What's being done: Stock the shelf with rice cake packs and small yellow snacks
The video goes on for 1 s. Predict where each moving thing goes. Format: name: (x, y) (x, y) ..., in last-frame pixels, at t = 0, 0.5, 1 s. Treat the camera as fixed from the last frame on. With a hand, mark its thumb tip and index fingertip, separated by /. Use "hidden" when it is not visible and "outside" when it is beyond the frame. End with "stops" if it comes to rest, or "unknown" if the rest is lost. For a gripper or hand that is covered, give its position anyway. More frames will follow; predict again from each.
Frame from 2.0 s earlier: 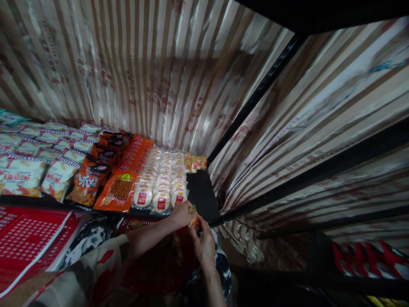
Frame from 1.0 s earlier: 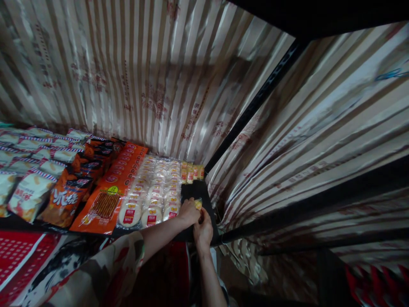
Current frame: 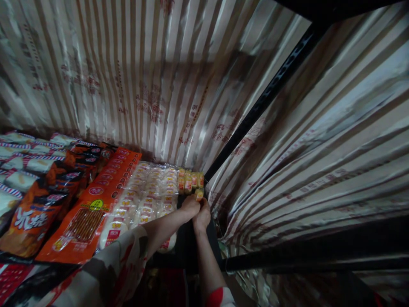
small yellow snack packet: (199, 195) (199, 187) (197, 183)
right hand: (196, 203)/(202, 197) (197, 194)/(201, 190) (195, 189)/(199, 188)

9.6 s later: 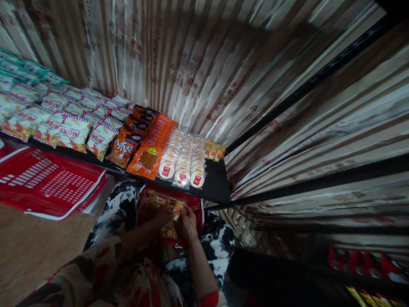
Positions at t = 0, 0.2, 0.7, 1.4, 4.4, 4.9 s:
small yellow snack packet: (178, 209) (179, 208) (184, 209) (197, 207) (224, 171) (225, 164)
left hand: (174, 215)/(176, 212) (174, 213)/(175, 210) (178, 215)/(180, 213) (191, 211)/(192, 210) unknown
right hand: (182, 208)/(181, 205) (182, 210)/(181, 205) (185, 215)/(185, 209) (199, 213)/(199, 207) (222, 176)/(225, 172) (224, 170)/(229, 166)

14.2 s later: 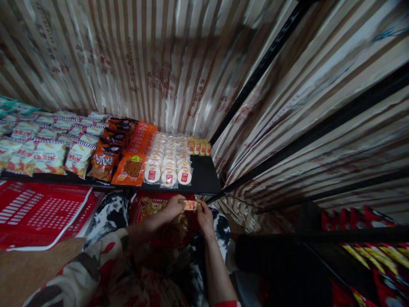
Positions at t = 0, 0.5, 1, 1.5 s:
small yellow snack packet: (190, 206) (192, 205) (198, 199) (202, 194)
left hand: (184, 203)/(187, 201) (189, 199)/(193, 196) (197, 196)/(201, 191) (202, 193)/(203, 186)

